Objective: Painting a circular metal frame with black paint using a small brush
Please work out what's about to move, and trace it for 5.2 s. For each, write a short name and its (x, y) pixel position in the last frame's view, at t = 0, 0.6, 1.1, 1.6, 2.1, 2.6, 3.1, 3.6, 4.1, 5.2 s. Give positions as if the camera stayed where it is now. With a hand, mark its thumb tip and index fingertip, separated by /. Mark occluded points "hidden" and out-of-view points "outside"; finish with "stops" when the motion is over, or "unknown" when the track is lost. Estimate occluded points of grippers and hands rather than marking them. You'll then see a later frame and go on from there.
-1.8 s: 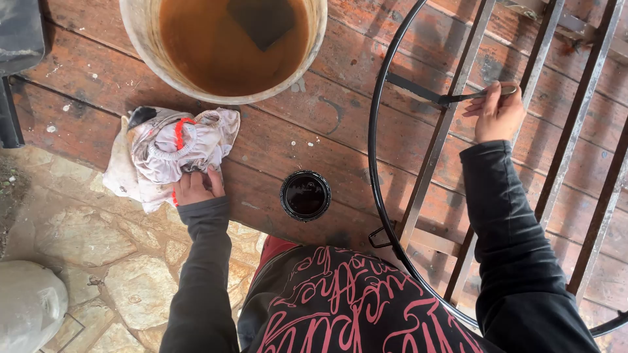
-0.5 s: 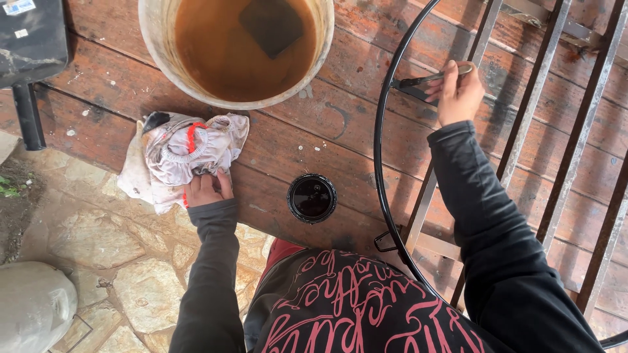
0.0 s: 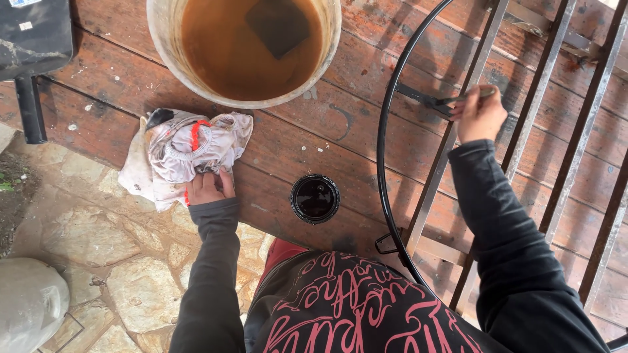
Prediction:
small paintbrush: (463, 97) (506, 112) (423, 164) (349, 202) (345, 202) (347, 209) (350, 215) (378, 203) (459, 242) (443, 237)
left hand: (220, 170)/(217, 187) (220, 168)/(216, 179) (221, 167)/(218, 179) (228, 170)/(223, 182) (228, 170)/(220, 179) (226, 171)/(218, 182) (226, 172)/(218, 182) (220, 164)/(218, 175) (221, 163)/(214, 172) (216, 165)/(212, 173)
right hand: (477, 87)/(472, 91) (529, 98)/(525, 113) (448, 155)/(440, 162) (357, 192)/(353, 196) (362, 191)/(353, 197) (367, 203)/(359, 206) (369, 213)/(359, 213) (401, 199)/(391, 201) (474, 235)/(467, 232) (450, 229)/(450, 231)

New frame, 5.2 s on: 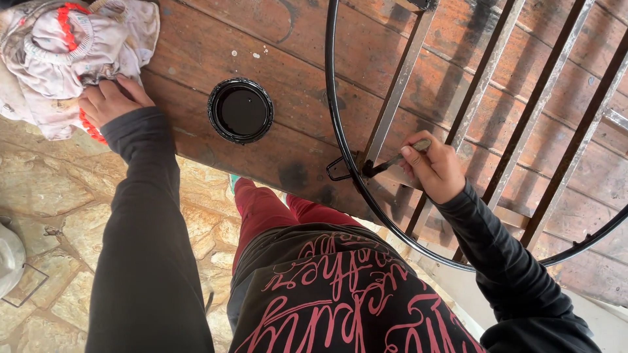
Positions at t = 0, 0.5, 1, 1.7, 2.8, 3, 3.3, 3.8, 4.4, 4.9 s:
small paintbrush: (397, 159) (397, 157) (395, 156) (398, 162) (400, 143) (400, 131) (425, 74) (424, 133) (436, 152) (433, 154)
left hand: (116, 79)/(116, 91) (116, 77)/(116, 91) (118, 77)/(118, 90) (128, 76)/(124, 91) stops
right hand: (406, 148)/(405, 151) (405, 146)/(404, 151) (402, 145)/(401, 148) (404, 158)/(399, 157) (395, 148)/(397, 144) (404, 123)/(404, 120) (423, 82)/(431, 76) (439, 129)/(432, 127) (450, 148)/(445, 147) (450, 153)/(443, 152)

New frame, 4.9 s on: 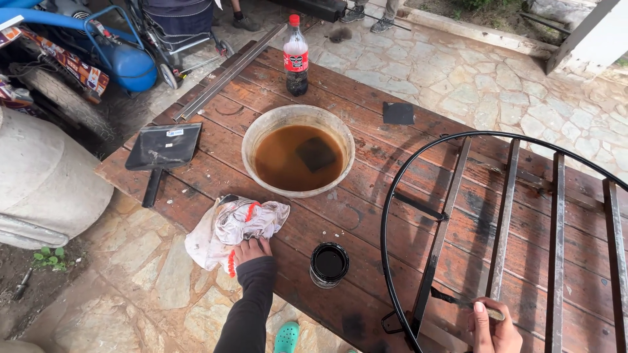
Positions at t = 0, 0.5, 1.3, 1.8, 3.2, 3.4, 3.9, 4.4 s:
small paintbrush: (467, 305) (467, 308) (448, 314) (449, 259) (379, 264) (354, 265) (352, 259) (368, 262)
right hand: (479, 303)/(475, 305) (481, 308)/(480, 310) (447, 299)/(451, 308) (449, 247)/(451, 259) (384, 255)/(383, 263) (355, 256)/(353, 262) (361, 250)/(358, 262) (385, 250)/(381, 263)

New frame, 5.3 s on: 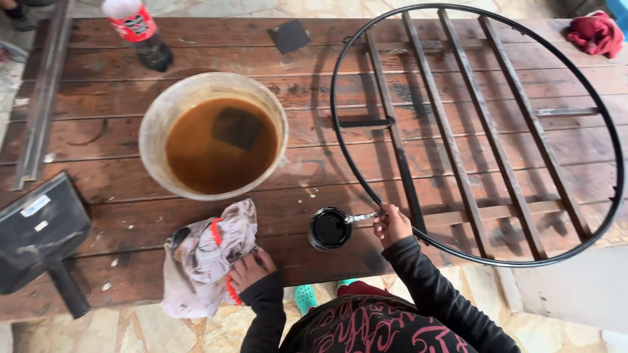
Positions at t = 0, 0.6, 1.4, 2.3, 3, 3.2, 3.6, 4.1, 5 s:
small paintbrush: (363, 217) (427, 136) (435, 167) (428, 179) (441, 195) (423, 156) (413, 112) (417, 127) (405, 118)
right hand: (383, 203)/(380, 211) (431, 119)/(436, 131) (435, 153)/(437, 161) (427, 166)/(428, 176) (444, 179)/(446, 189) (420, 145)/(422, 150) (416, 103)/(417, 104) (414, 124)/(416, 123) (406, 110)/(409, 113)

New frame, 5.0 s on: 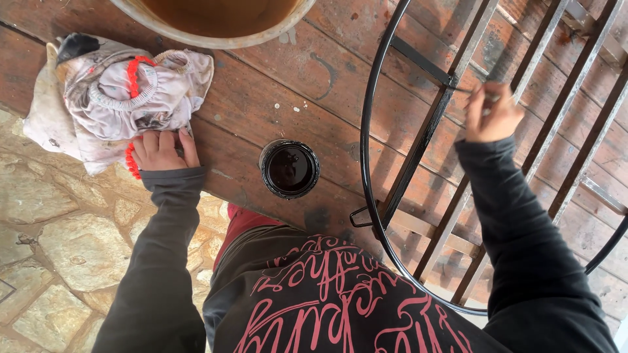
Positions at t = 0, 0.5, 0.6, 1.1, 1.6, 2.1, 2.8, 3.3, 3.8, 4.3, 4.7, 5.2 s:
small paintbrush: (471, 92) (472, 100) (481, 79) (480, 86) (475, 101) (475, 84) (489, 43) (476, 71) (451, 147) (412, 215) (472, 104) (502, 53)
right hand: (484, 83)/(480, 89) (488, 79)/(483, 88) (497, 56)/(492, 68) (491, 78)/(489, 82) (495, 76)/(484, 94) (482, 75)/(481, 84) (498, 31)/(494, 42) (477, 62)/(476, 71) (449, 142)/(454, 142) (419, 204)/(419, 208) (480, 87)/(481, 95) (522, 41)/(513, 49)

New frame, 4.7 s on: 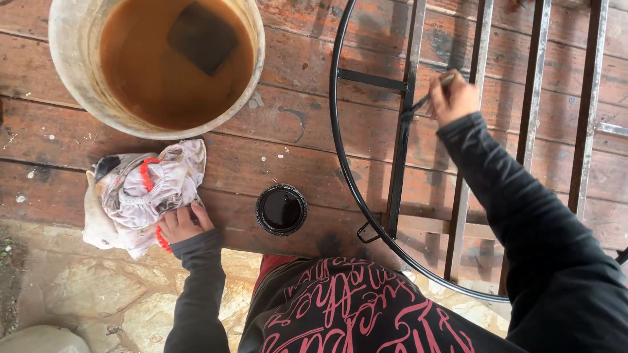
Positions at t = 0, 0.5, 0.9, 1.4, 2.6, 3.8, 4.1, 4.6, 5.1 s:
small paintbrush: (428, 97) (435, 46) (437, 98) (436, 43) (309, 232) (332, 222) (321, 223) (328, 219) (482, 240)
right hand: (428, 81)/(434, 86) (446, 31)/(444, 40) (446, 78)/(442, 89) (448, 26)/(445, 35) (313, 228)/(313, 229) (355, 216)/(341, 228) (341, 218)/(328, 210) (352, 213)/(341, 222) (519, 247)/(504, 243)

